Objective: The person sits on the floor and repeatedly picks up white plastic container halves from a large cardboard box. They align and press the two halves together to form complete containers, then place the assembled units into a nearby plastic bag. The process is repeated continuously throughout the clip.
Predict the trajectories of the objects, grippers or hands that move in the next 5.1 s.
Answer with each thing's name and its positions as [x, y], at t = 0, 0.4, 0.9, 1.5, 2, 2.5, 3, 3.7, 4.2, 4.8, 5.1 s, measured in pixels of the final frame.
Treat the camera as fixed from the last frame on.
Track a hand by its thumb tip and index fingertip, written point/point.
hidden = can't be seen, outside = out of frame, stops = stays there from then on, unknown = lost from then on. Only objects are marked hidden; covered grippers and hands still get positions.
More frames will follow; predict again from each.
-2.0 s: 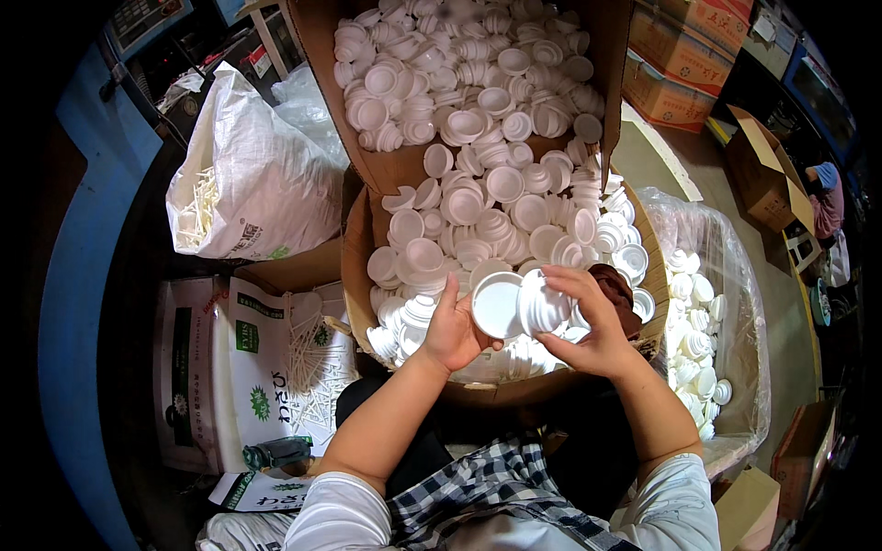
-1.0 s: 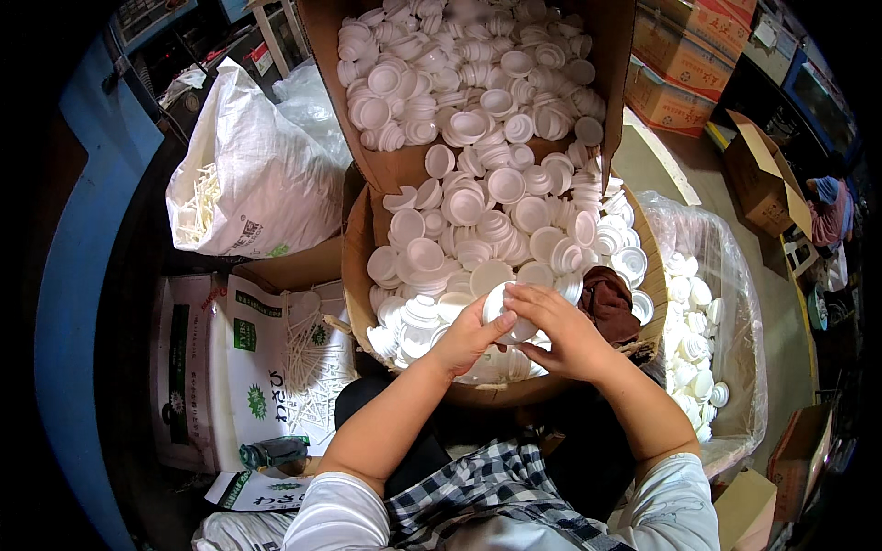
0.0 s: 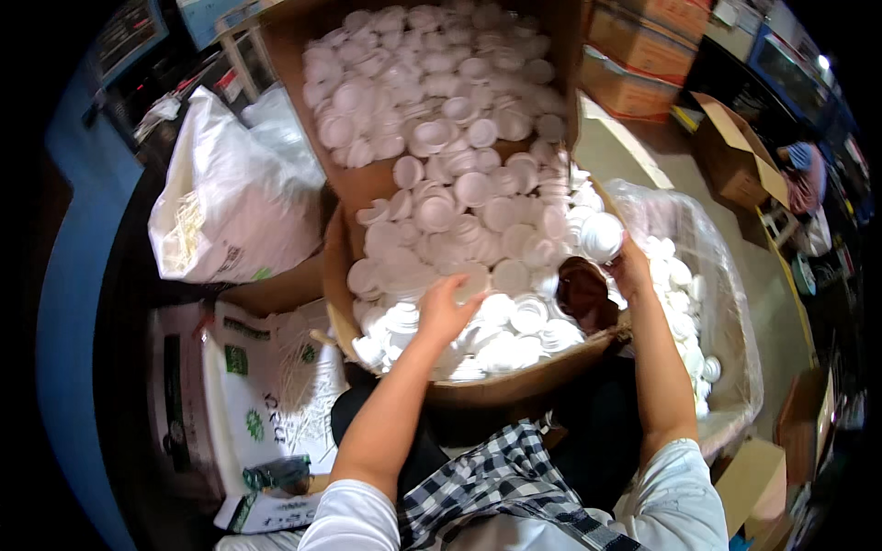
white plastic shallow base half: hidden hidden [451, 309] [466, 296] [480, 293] [469, 291] [471, 298] [476, 298] [515, 305] [596, 253] [693, 345]
white plastic ridged top half: hidden hidden hidden [608, 242] [545, 261] [510, 291] [491, 296] [492, 295] [508, 300] [590, 249] [691, 339]
left hand: [481, 298]/[465, 279] [455, 321]/[443, 318] [449, 322]/[444, 292] [441, 282]/[468, 274] [444, 284]/[479, 273] [435, 273]/[473, 260] [460, 287]/[478, 263] [476, 294]/[481, 266] [519, 318]/[506, 285] [494, 279]/[481, 259] [502, 301]/[491, 284]
right hand: [622, 232]/[608, 233] [678, 325]/[676, 328] [656, 265]/[662, 260] [615, 241]/[620, 231] [546, 256]/[535, 256] [517, 304]/[508, 264] [497, 320]/[505, 273] [493, 323]/[502, 275] [533, 269]/[513, 278] [621, 238]/[609, 241] [705, 343]/[700, 345]

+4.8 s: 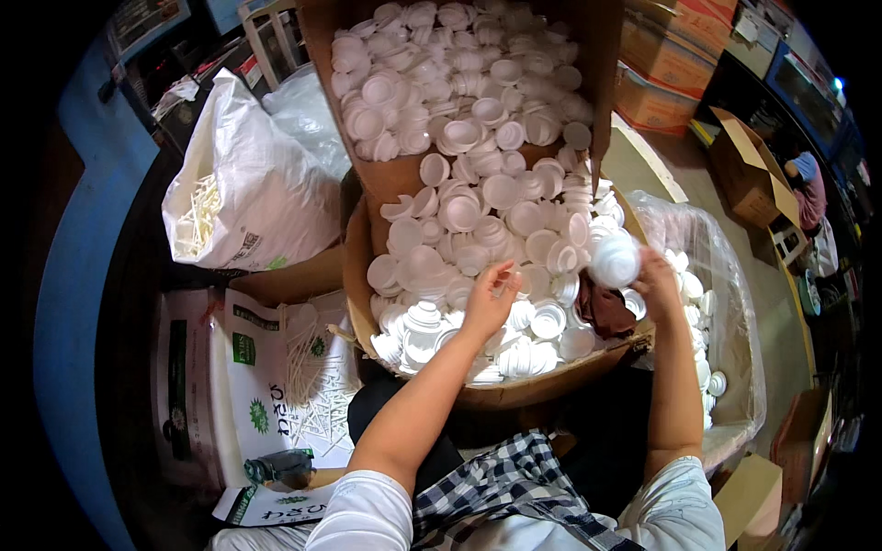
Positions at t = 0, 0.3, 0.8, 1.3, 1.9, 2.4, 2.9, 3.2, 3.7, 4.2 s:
white plastic shallow base half: [619, 263] [703, 359] hidden hidden hidden hidden hidden hidden hidden hidden
white plastic ridged top half: [613, 259] [701, 354] hidden hidden hidden hidden hidden hidden hidden hidden
white plastic shallow base half: hidden hidden [503, 288] [484, 290] [510, 294] [497, 305] [502, 294] [504, 299] [511, 292] [507, 290]
white plastic ridged top half: hidden hidden hidden hidden [563, 316] [571, 288] [542, 284] [534, 286] [542, 286] [525, 291]
left hand: [519, 283]/[506, 262] [523, 305]/[511, 287] [498, 288]/[483, 252] [464, 275]/[485, 272] [474, 279]/[510, 272] [477, 280]/[492, 274] [474, 278]/[502, 272] [476, 280]/[506, 274] [483, 279]/[510, 267] [492, 284]/[508, 264]
right hand: [644, 250]/[632, 252] [714, 358]/[708, 360] [691, 438]/[694, 436] [594, 321]/[596, 301] [562, 323]/[570, 300] [590, 270]/[561, 279] [573, 265]/[535, 303] [539, 294]/[530, 278] [531, 304]/[551, 261] [525, 320]/[534, 278]

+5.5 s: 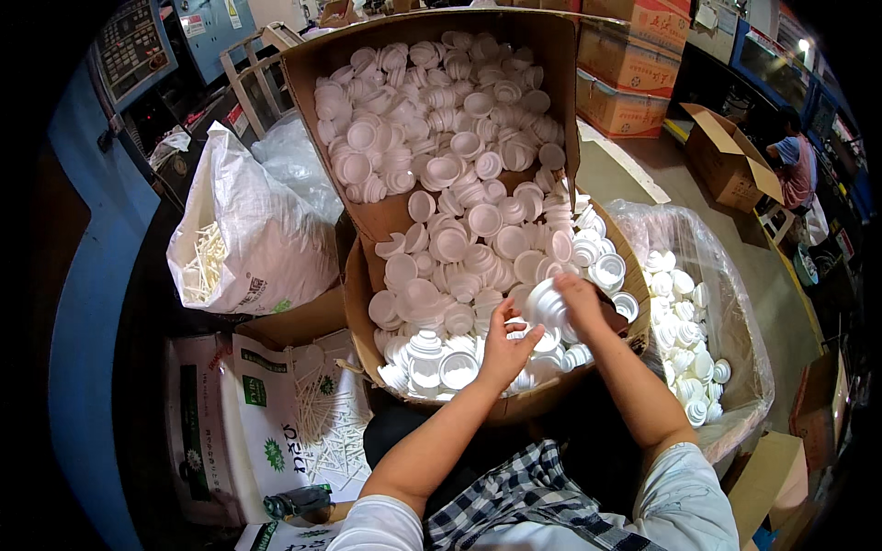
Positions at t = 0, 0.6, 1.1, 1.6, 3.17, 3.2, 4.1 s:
left hand: [537, 329]/[514, 301] [396, 234]/[373, 226] [335, 165]/[329, 178] [318, 271]/[320, 271] [413, 201]/[403, 185] [415, 204]/[406, 190] [446, 275]/[448, 259]
right hand: [560, 273]/[549, 283] [697, 233]/[708, 237] [567, 125]/[571, 129] [586, 207]/[590, 198] [462, 178]/[465, 167] [464, 189]/[467, 177] [534, 262]/[529, 243]

